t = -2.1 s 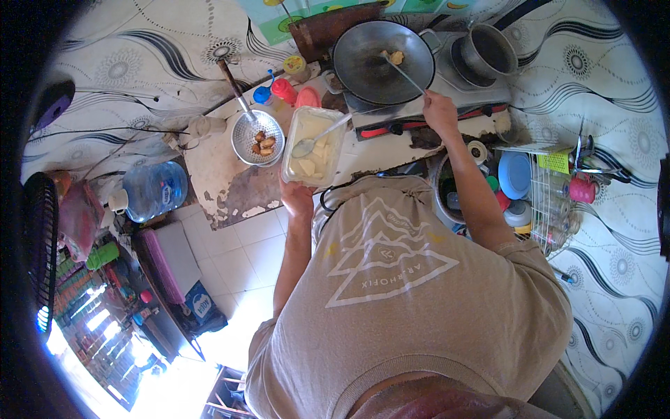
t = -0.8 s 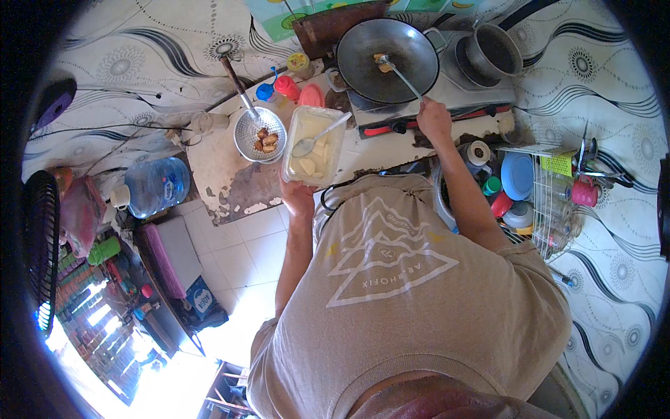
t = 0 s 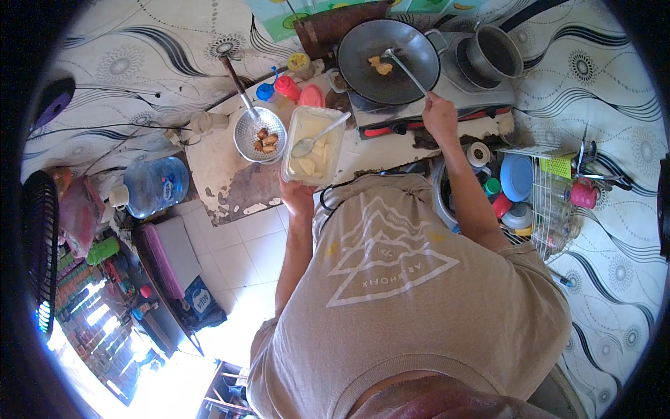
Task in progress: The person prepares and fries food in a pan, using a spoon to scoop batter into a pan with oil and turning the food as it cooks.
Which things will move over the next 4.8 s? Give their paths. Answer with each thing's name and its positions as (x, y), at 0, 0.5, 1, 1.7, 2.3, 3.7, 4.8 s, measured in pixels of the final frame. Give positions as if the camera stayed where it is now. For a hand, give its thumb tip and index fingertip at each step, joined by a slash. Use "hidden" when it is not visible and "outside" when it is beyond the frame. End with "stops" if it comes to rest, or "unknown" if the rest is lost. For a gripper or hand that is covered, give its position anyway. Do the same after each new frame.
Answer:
long-handled metal slotted spatula: (410, 74) (402, 81) (398, 86) (415, 78) (415, 89) (382, 106) (385, 102)
clear plastic tub of batter with spoon: (314, 146) (316, 145) (316, 145) (322, 157) (323, 163) (318, 157) (318, 157)
left hand: (296, 181)/(293, 161) (299, 180)/(293, 159) (299, 181)/(291, 161) (303, 184)/(306, 173) (306, 184)/(304, 175) (354, 157)/(361, 155) (367, 157)/(372, 158)
right hand: (428, 102)/(428, 98) (422, 105)/(422, 101) (420, 102)/(419, 95) (433, 104)/(430, 105) (431, 116)/(431, 116) (385, 137)/(378, 138) (386, 128)/(379, 131)

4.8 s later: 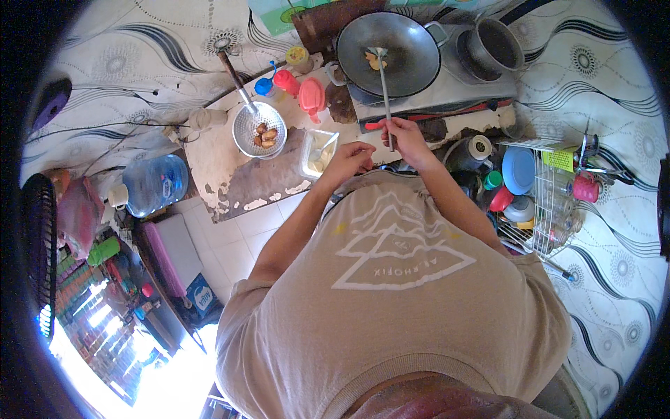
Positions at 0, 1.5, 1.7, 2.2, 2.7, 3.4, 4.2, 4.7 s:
long-handled metal slotted spatula: (385, 94) (420, 73) (424, 75) (423, 74) (419, 74) (413, 85) (410, 70) (417, 55)
clear plastic tub of batter with spoon: (318, 153) (322, 155) (319, 158) (316, 128) (324, 115) (312, 104) (313, 113) (318, 115)
left hand: (369, 150)/(373, 151) (318, 180)/(314, 176) (304, 175)/(305, 171) (290, 158)/(293, 140) (295, 149)/(303, 128) (277, 135)/(287, 114) (295, 149)/(298, 132) (301, 151)/(303, 134)
right hand: (387, 121)/(380, 124) (440, 98)/(441, 89) (443, 101)/(446, 94) (439, 99)/(441, 93) (434, 97)/(436, 92) (430, 120)/(431, 115) (428, 93)/(429, 88) (435, 83)/(434, 75)

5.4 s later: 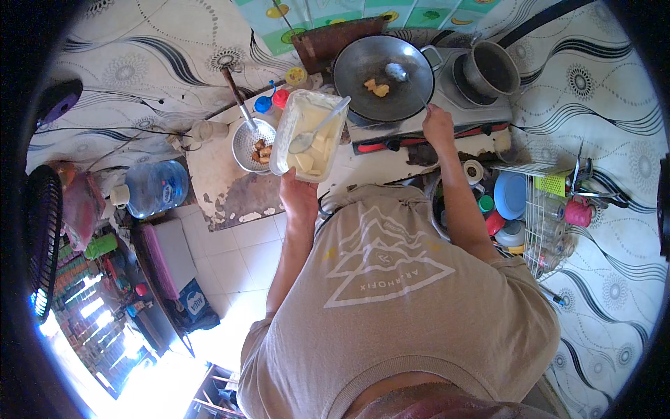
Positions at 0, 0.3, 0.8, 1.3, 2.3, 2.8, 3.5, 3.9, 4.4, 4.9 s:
long-handled metal slotted spatula: (415, 89) (406, 97) (422, 89) (403, 92) (404, 85) (404, 99) (408, 106) stops
right hand: (429, 110)/(428, 108) (429, 116)/(430, 116) (432, 114)/(433, 112) (418, 117)/(421, 111) (421, 114)/(422, 104) (423, 136)/(422, 120) (424, 141)/(424, 127) (421, 145)/(424, 128) (421, 146)/(424, 130) (422, 145)/(424, 135)

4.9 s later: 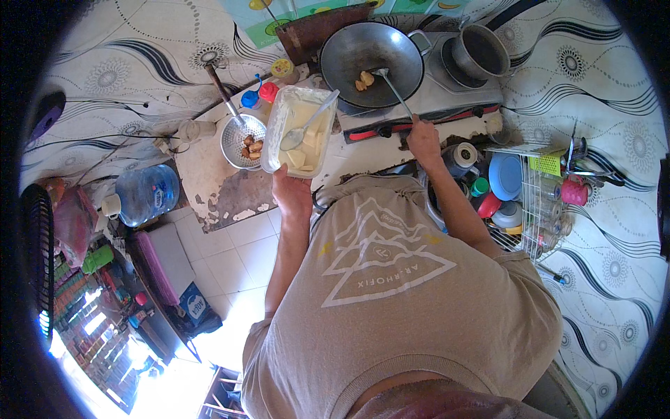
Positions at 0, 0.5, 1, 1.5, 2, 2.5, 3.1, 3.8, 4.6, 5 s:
long-handled metal slotted spatula: (398, 95) (409, 79) (403, 72) (403, 77) (401, 78) (400, 78) (389, 86) (402, 69) (405, 79) (397, 74)
right hand: (414, 130)/(416, 120) (424, 104)/(427, 103) (426, 94)/(425, 89) (425, 100)/(425, 92) (424, 102)/(427, 101) (420, 105)/(422, 104) (412, 108)/(410, 99) (417, 96)/(417, 89) (419, 104)/(418, 95) (416, 102)/(415, 92)

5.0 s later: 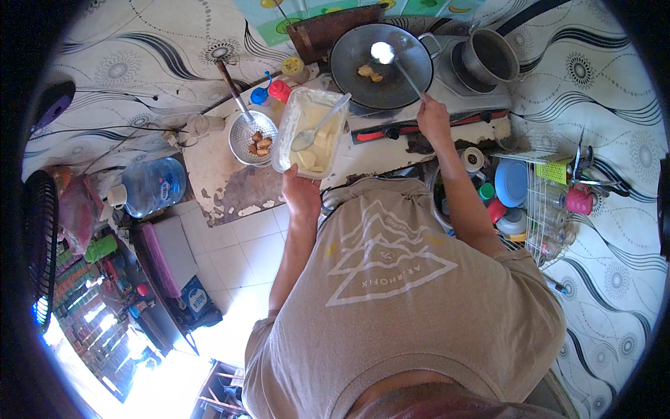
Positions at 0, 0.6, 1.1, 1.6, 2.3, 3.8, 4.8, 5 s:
long-handled metal slotted spatula: (406, 76) (409, 84) (409, 84) (408, 86) (401, 82) (397, 90) (417, 81) (409, 82)
clear plastic tub of batter with spoon: (311, 132) (312, 132) (313, 132) (314, 131) (313, 128) (299, 126) (305, 124) (305, 125)
clump of golden battered fritter pieces: (370, 73) (370, 73) (370, 73) (370, 73) (370, 73) (351, 77) (379, 70) (374, 73)
left hand: (293, 165)/(298, 150) (294, 164)/(299, 149) (294, 164)/(300, 149) (295, 162)/(301, 147) (292, 161)/(298, 145) (280, 159)/(286, 143) (285, 157)/(291, 141) (286, 159)/(291, 144)

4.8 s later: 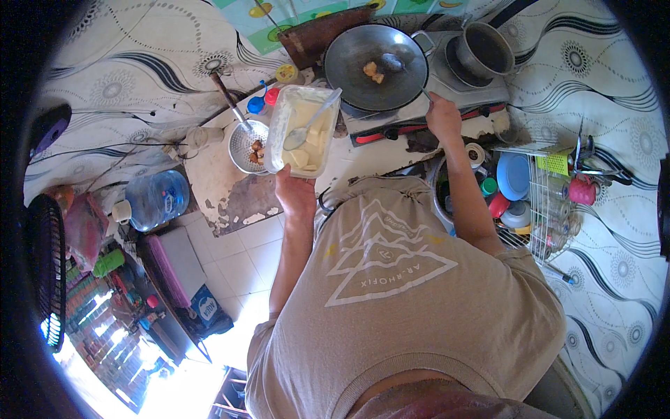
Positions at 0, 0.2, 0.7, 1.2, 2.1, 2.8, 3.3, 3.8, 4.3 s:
long-handled metal slotted spatula: (412, 81) (404, 82) (406, 76) (404, 76) (399, 87) (401, 90) (400, 86) (401, 91) (393, 98)
right hand: (433, 104)/(431, 95) (428, 107)/(423, 96) (428, 102)/(423, 90) (425, 102)/(423, 92) (423, 110)/(421, 102) (425, 112)/(423, 104) (425, 115)/(423, 107) (424, 121)/(423, 114) (412, 126)/(414, 118)

